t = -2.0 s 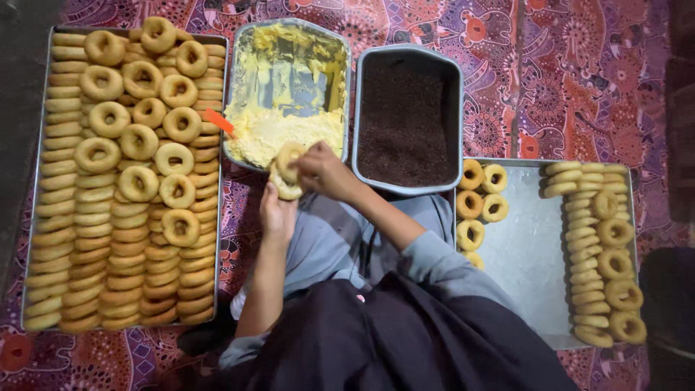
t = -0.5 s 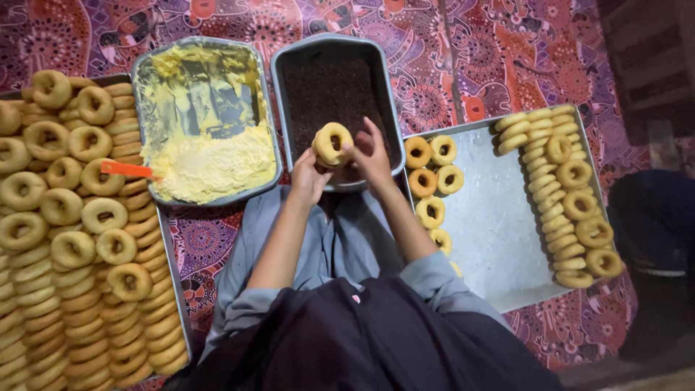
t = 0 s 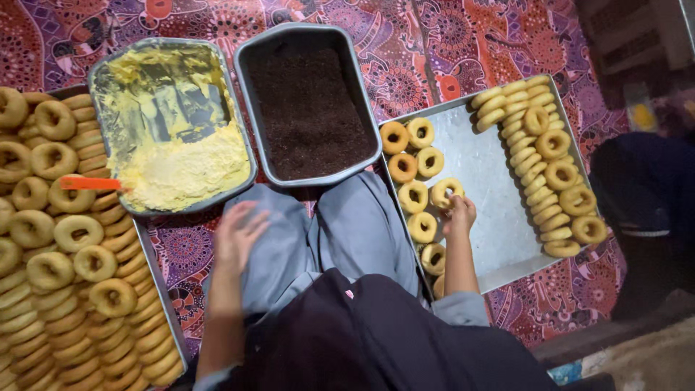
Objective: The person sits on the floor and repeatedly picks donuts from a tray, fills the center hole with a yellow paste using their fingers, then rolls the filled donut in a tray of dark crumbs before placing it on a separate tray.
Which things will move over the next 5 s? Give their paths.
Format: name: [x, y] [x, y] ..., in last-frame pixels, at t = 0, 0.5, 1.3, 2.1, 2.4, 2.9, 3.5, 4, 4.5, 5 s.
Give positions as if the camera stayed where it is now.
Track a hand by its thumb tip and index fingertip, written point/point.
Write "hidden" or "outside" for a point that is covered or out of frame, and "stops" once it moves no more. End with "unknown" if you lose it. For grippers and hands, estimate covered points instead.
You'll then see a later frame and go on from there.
pale golden donut: [490, 119] [490, 119] [341, 171] [184, 237] [184, 229] [179, 234] [203, 215] [302, 157] [314, 135] [449, 128]
pale golden donut: [490, 108] [490, 108] [350, 160] [161, 228] [185, 185] [162, 228] [200, 189] [338, 142] [316, 149] hidden
left hand: [234, 213]/[246, 204] [133, 294]/[133, 288] [272, 202]/[279, 189] [156, 238]/[173, 220] [159, 242]/[172, 219] [154, 243]/[170, 219] [179, 223]/[193, 203] [300, 151]/[295, 151] [300, 141]/[310, 130] [291, 151]/[289, 138]
right hand: [452, 193]/[459, 191] [483, 139]/[514, 127] [370, 162]/[372, 145] [179, 228]/[167, 222] [188, 209]/[178, 201] [187, 227]/[174, 220] [220, 205]/[213, 194] [353, 146]/[345, 135] [327, 133]/[334, 111] [454, 123]/[460, 122]

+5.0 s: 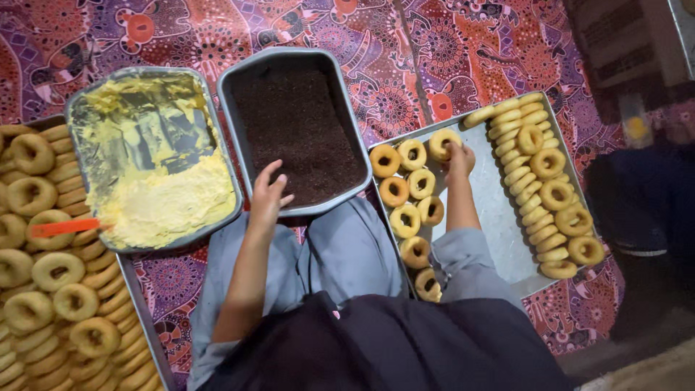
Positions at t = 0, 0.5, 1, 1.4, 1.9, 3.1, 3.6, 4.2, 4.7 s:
pale golden donut: [444, 144] [430, 138] stops
pale golden donut: [478, 116] [483, 106] [500, 100] [500, 100] hidden hidden hidden hidden hidden
golden donut: hidden hidden hidden [351, 159] [220, 232] [178, 252] [178, 254] [193, 247] [231, 227]
pale golden donut: [529, 139] [529, 139] [504, 142] [378, 170] [235, 229] [194, 194] [191, 205] [190, 222] [241, 210]
left hand: [281, 177]/[280, 163] [274, 175]/[269, 160] [280, 175]/[277, 161] [329, 178]/[330, 162] [209, 237]/[216, 222] [152, 271]/[163, 244] [144, 274]/[163, 243] [167, 262]/[183, 235] [211, 233]/[229, 211]
right hand: [449, 140]/[455, 138] [460, 103]/[470, 100] [510, 134]/[534, 120] [384, 169]/[385, 152] [230, 241]/[233, 227] [184, 222]/[171, 218] [181, 230]/[168, 221] [187, 260]/[170, 248] [248, 222]/[239, 209]

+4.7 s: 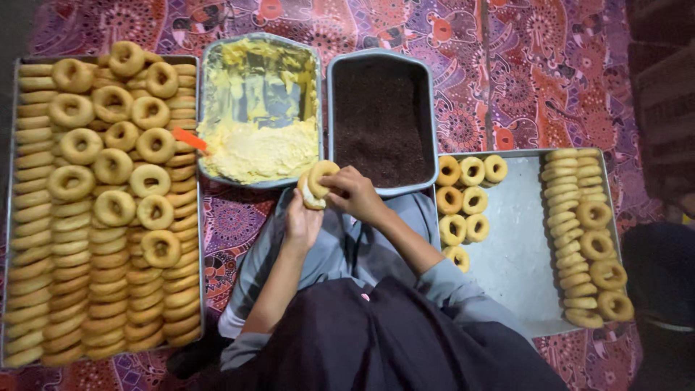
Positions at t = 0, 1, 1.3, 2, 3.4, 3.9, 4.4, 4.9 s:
golden donut: [309, 191] [376, 144] [389, 149] [485, 248] stops
pale golden donut: [324, 178] [371, 157] hidden hidden hidden hidden hidden hidden
golden brown donut: [615, 306] [615, 306] [615, 306] [615, 306] [623, 272] [386, 220] [273, 214] [250, 197]
golden brown donut: [607, 275] [607, 275] [607, 275] [607, 275] [608, 261] [417, 196] [270, 154] [279, 149]
left hand: [294, 190]/[313, 176] [356, 151]/[368, 145] [369, 152]/[379, 151] [359, 162]/[363, 157] [368, 171]/[371, 168] [381, 211]/[395, 207] [244, 216]/[265, 205] [225, 203]/[237, 186]
right hand: [337, 187]/[334, 173] [387, 157]/[389, 144] [405, 153]/[410, 143] [489, 250]/[487, 250] [628, 255]/[643, 267] [423, 212]/[426, 199] [271, 170]/[270, 159] [266, 175]/[261, 165]

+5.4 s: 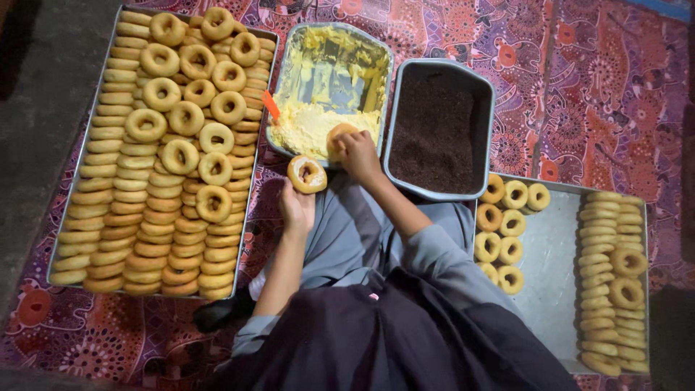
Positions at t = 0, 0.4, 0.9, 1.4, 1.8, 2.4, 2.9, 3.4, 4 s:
golden brown donut: [307, 174] [312, 176] [330, 179] [414, 162] [430, 149] [452, 144] [557, 308] [509, 300] [509, 300]
golden brown donut: [342, 140] [327, 153] [355, 160] [449, 167] [467, 164] [448, 158] hidden hidden hidden
golden brown donut: [627, 293] [627, 293] [627, 293] [627, 293] [627, 293] [627, 293] [627, 293] [627, 293] [665, 278]
left hand: [285, 177]/[299, 162] [292, 177]/[306, 165] [311, 177]/[325, 165] [405, 160]/[409, 159] [422, 156]/[419, 158] [422, 151]/[433, 145] [429, 162]/[425, 145] [428, 165]/[426, 151] [423, 160]/[420, 150]
right hand: [332, 154]/[328, 142] [325, 175]/[325, 166] [355, 181]/[352, 162] [440, 168]/[445, 161] [474, 171]/[470, 160] [464, 152]/[477, 139] [554, 309]/[558, 306] [548, 301]/[551, 299] [672, 272]/[682, 284]

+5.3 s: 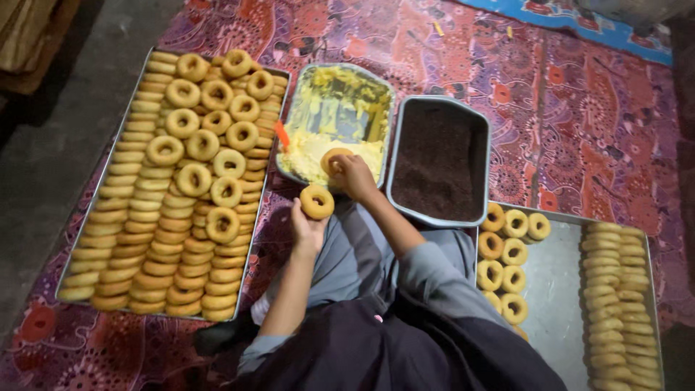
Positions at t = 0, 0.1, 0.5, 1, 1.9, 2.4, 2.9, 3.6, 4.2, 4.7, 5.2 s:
golden brown donut: [316, 202] [307, 199] [307, 194] [313, 191] [431, 174] [435, 165] [530, 241] [526, 360] stops
golden brown donut: [337, 162] [334, 161] [346, 161] [340, 166] [461, 177] [424, 178] hidden hidden hidden hidden hidden
pale golden donut: hidden hidden hidden hidden outside outside outside outside [638, 366] [504, 240] [386, 210]
pale golden donut: hidden hidden hidden hidden [631, 376] [631, 376] [631, 376] [631, 376] [637, 352] [530, 254] [404, 205]
left hand: [296, 200]/[311, 193] [287, 198]/[303, 190] [290, 198]/[303, 187] [294, 192]/[309, 181] [428, 187]/[423, 178] [408, 172]/[421, 169] [432, 180]/[431, 170] [424, 188]/[423, 180] [422, 189]/[423, 182] [505, 243]/[507, 235] [373, 199]/[394, 196]
right hand: [336, 173]/[337, 160] [329, 174]/[327, 161] [338, 173]/[335, 161] [339, 179]/[339, 166] [467, 182]/[467, 178] [442, 179]/[445, 167] [515, 254]/[531, 243] [529, 359]/[528, 340] [626, 351]/[657, 371] [500, 265]/[515, 257] [407, 221]/[406, 206]

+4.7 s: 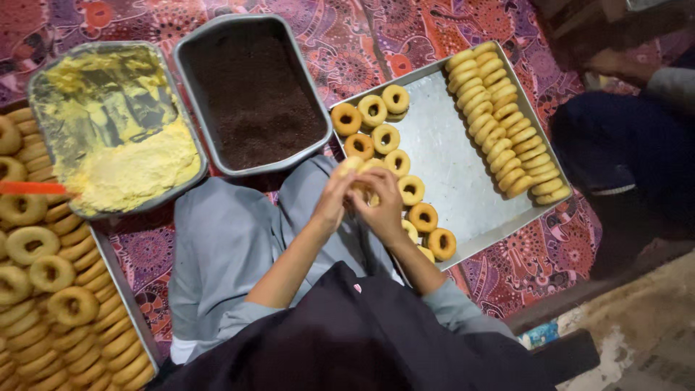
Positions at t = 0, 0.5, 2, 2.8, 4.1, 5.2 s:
pale golden donut: [347, 169] [223, 210] [157, 235] [166, 225] [281, 138] [407, 137]
pale golden donut: [372, 172] [215, 206] [118, 192] [144, 202] [271, 151] hidden
left hand: [351, 171]/[355, 159] [198, 209]/[220, 191] [120, 251]/[136, 231] [126, 242]/[144, 216] [252, 147]/[263, 143] [200, 175]/[196, 167]
right hand: [357, 195]/[363, 182] [235, 216]/[220, 205] [127, 205]/[116, 199] [165, 216]/[144, 208] [281, 136]/[284, 122] [498, 174]/[520, 176]

